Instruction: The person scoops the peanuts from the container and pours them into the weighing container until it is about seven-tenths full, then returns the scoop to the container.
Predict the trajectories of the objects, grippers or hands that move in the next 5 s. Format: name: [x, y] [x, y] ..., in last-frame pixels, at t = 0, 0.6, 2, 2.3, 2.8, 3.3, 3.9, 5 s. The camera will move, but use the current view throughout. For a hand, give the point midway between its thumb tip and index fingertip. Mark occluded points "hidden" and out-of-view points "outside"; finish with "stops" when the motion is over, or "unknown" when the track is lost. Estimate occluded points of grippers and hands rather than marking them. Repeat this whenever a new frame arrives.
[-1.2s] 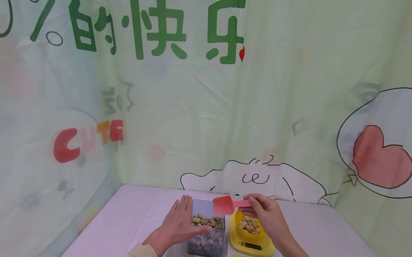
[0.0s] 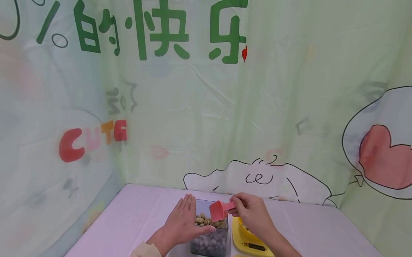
pink plastic scoop: [222, 209] [219, 213] [209, 219] [208, 218] [209, 218] [212, 217] [212, 218] [221, 217]
scoopful of peanuts: hidden hidden hidden [201, 223] [202, 222] [202, 221] [203, 221] [210, 218]
right hand: [240, 200] [233, 202] [226, 209] [226, 209] [231, 207] [236, 207] [237, 209] [249, 209]

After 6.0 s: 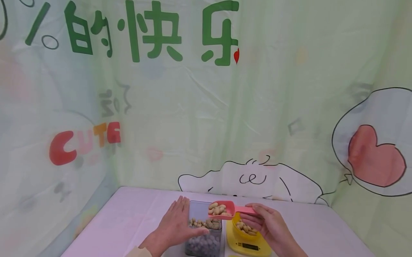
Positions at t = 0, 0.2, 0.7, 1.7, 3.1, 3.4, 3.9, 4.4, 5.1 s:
pink plastic scoop: [228, 210] [233, 210] [243, 208] [261, 211] [266, 215] [266, 215] [270, 216] stops
scoopful of peanuts: [218, 210] [223, 210] [232, 208] [250, 210] [255, 217] [250, 221] [248, 225] stops
left hand: [207, 212] [207, 212] [211, 209] [247, 212] [250, 224] stops
right hand: [259, 203] [264, 204] [276, 203] [295, 207] [297, 211] [295, 209] [298, 210] [302, 209] [302, 209]

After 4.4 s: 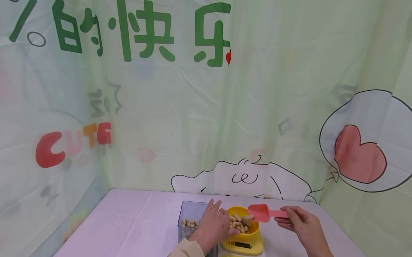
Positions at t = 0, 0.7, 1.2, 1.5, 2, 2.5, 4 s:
pink plastic scoop: [265, 213] [264, 213] [262, 211] [259, 209] [251, 207] [237, 206] [208, 220]
right hand: [292, 206] [292, 206] [293, 205] [290, 204] [281, 199] [267, 197] [229, 211]

